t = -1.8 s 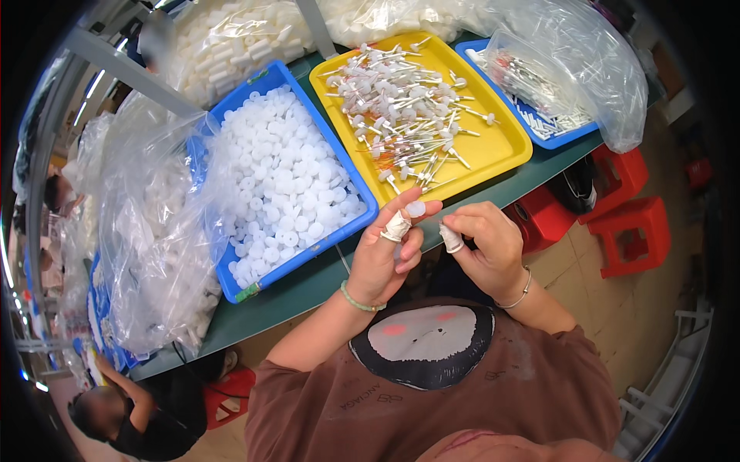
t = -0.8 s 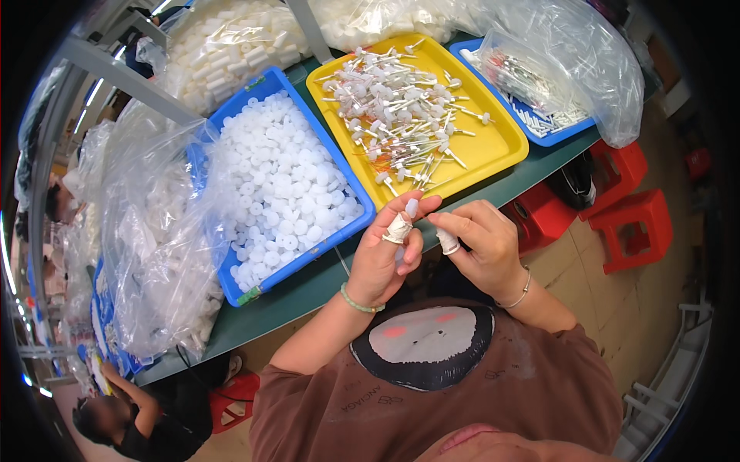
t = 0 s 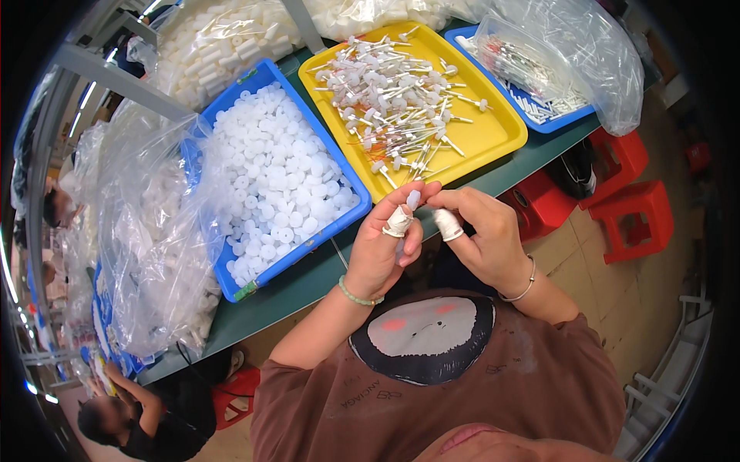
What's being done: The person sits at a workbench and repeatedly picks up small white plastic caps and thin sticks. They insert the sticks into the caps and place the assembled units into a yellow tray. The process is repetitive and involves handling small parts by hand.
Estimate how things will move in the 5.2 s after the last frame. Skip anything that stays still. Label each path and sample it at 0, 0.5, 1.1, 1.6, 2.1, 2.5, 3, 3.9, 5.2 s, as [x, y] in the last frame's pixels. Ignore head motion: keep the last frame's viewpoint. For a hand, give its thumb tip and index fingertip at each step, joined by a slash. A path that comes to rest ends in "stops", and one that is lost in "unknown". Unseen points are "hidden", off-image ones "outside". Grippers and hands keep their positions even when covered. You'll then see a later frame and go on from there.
translucent white round cap: [413, 200] [415, 202] [418, 204] [422, 206] [426, 208] [425, 208] [427, 207] [417, 207] [425, 213]
left hand: [406, 204]/[421, 183] [408, 207]/[425, 186] [412, 207]/[430, 188] [419, 213]/[433, 189] [424, 218]/[432, 192] [423, 214]/[432, 188] [425, 216]/[434, 189] [412, 212]/[425, 190] [419, 222]/[428, 198]
right hand: [443, 220]/[438, 199] [438, 218]/[435, 204] [434, 221]/[432, 212] [437, 215]/[435, 210] [438, 217]/[434, 221] [441, 219]/[439, 204] [438, 227]/[439, 215] [430, 219]/[439, 206] [439, 223]/[446, 206]

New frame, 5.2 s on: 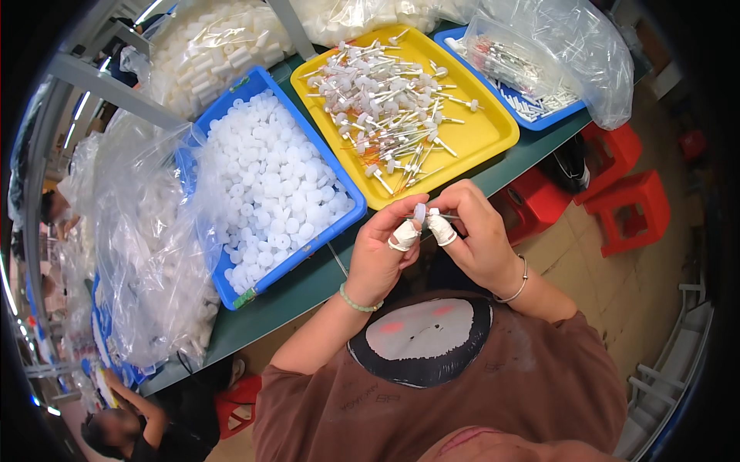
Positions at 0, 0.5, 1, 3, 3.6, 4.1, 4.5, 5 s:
translucent white round cap: [420, 214] [428, 220] [413, 215] [403, 205] [407, 204] [416, 201] [423, 153] hidden
thin white-tipped stick: [443, 216] [441, 216] [438, 217] [431, 204] [435, 202] [434, 203] [439, 154] hidden
left hand: [414, 223]/[423, 199] [425, 227]/[431, 206] [411, 227]/[415, 207] [396, 211]/[407, 198] [405, 211]/[406, 197] [416, 214]/[415, 185] [413, 212]/[413, 177] [391, 206]/[405, 240]
right hand: [435, 223]/[440, 206] [443, 231]/[448, 225] [477, 190]/[475, 171] [462, 197]/[456, 181] [466, 209]/[462, 195] [452, 207]/[447, 188] [454, 169]/[447, 152] [553, 97]/[555, 88]

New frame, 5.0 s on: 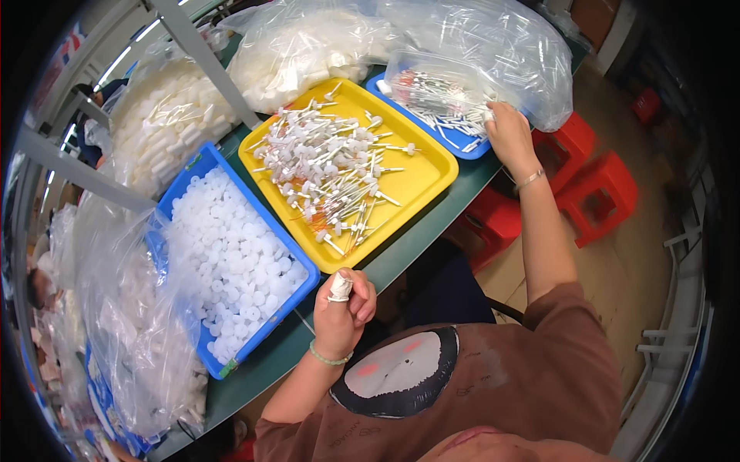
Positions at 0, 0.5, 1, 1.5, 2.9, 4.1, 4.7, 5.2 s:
thin white-tipped stick: hidden hidden hidden hidden [412, 239] [398, 278] [377, 271] [383, 276]
left hand: [341, 270]/[361, 297] [329, 266]/[341, 292] [354, 282]/[370, 265] [344, 274]/[368, 260] [349, 275]/[359, 252] [347, 269]/[356, 241] [362, 277]/[361, 254] [367, 290]/[360, 268]
right hand: [490, 118]/[491, 108] [459, 138]/[449, 125] [472, 137]/[462, 127] [469, 136]/[460, 125] [401, 255]/[402, 235] [384, 279]/[392, 271] [382, 274]/[373, 258] [380, 285]/[383, 273]

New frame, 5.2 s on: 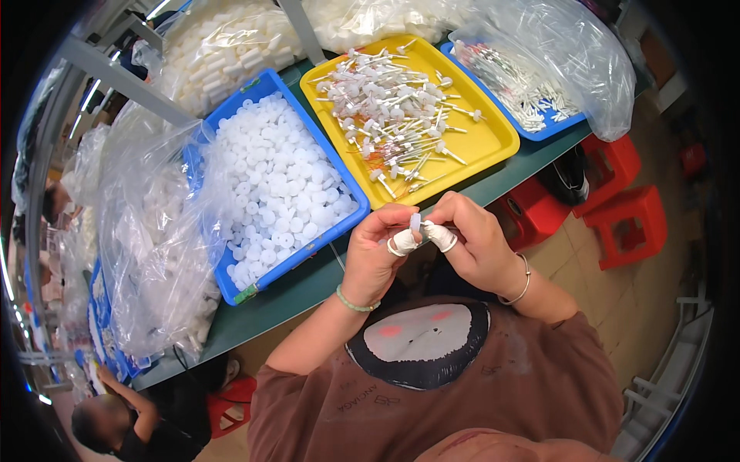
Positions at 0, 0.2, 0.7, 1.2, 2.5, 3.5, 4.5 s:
translucent white round cap: [415, 223] [422, 230] [413, 222] [412, 219] [420, 215] [396, 169] [394, 171]
thin white-tipped stick: [435, 226] [435, 226] [437, 224] [437, 223] [435, 219] [411, 172] [411, 175]
translucent white round cap: hidden hidden hidden hidden hidden [403, 232] [408, 205]
translucent white round cap: hidden hidden hidden hidden hidden [389, 263] [391, 247]
left hand: [415, 238]/[411, 214] [425, 243]/[417, 221] [413, 231]/[410, 214] [411, 228]/[408, 211] [421, 233]/[416, 206] [398, 230]/[423, 210] [386, 210]/[403, 198]
right hand: [429, 235]/[435, 223] [434, 240]/[440, 230] [544, 128]/[533, 115] [534, 120]/[529, 109] [449, 227]/[447, 214] [429, 172]/[412, 162] [447, 217]/[448, 202]

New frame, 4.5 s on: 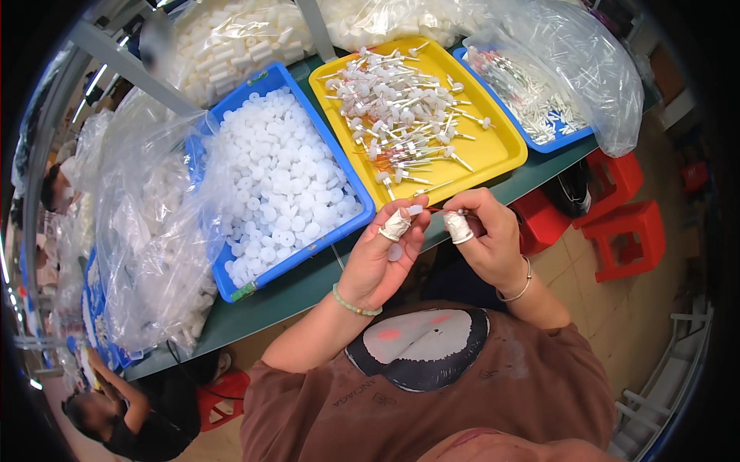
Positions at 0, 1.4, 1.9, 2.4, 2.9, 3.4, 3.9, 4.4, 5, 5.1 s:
translucent white round cap: [414, 210] [422, 216] [420, 213] [423, 223] [415, 223] [415, 220] [411, 212] [415, 213] stops
thin white-tipped stick: [456, 211] [450, 224] [443, 221] [442, 223] [442, 225] [442, 220] [440, 212] stops
thin white-tipped stick: hidden hidden hidden [453, 218] [553, 131] [550, 128] [487, 214] [491, 214] [476, 217] [473, 218]
left hand: [391, 213]/[409, 203] [416, 228]/[415, 194] [413, 228]/[419, 204] [422, 235]/[419, 213] [415, 230]/[412, 214] [412, 229]/[413, 212] [407, 217]/[411, 208] unknown
right hand: [452, 224]/[454, 210] [447, 227]/[452, 215] [443, 223]/[444, 207] [438, 238]/[443, 225] [545, 128]/[544, 119] [544, 124]/[539, 116] [472, 217]/[465, 202] [473, 223]/[469, 208] [462, 219]/[456, 209] [455, 225]/[448, 212]

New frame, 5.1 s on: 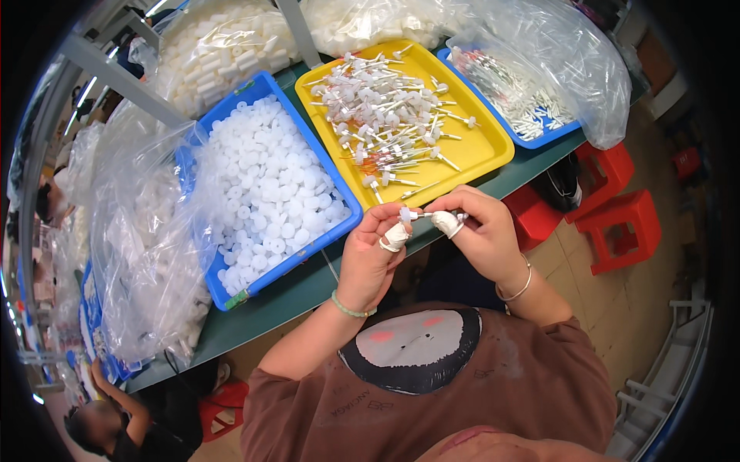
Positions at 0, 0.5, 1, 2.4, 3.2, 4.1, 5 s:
thin white-tipped stick: [461, 217] [462, 219] [460, 233] [455, 215] [430, 234] [426, 229] [429, 218]
left hand: [402, 227]/[399, 208] [406, 228]/[403, 205] [409, 228]/[405, 204] [398, 226]/[420, 208] [400, 230]/[406, 214] [404, 230]/[408, 212] [401, 236]/[403, 223]
right hand: [444, 225]/[436, 213] [437, 213]/[431, 203] [437, 224]/[431, 209] [448, 220]/[446, 207] [430, 235]/[438, 227] [437, 235]/[429, 214] [457, 207]/[456, 184]

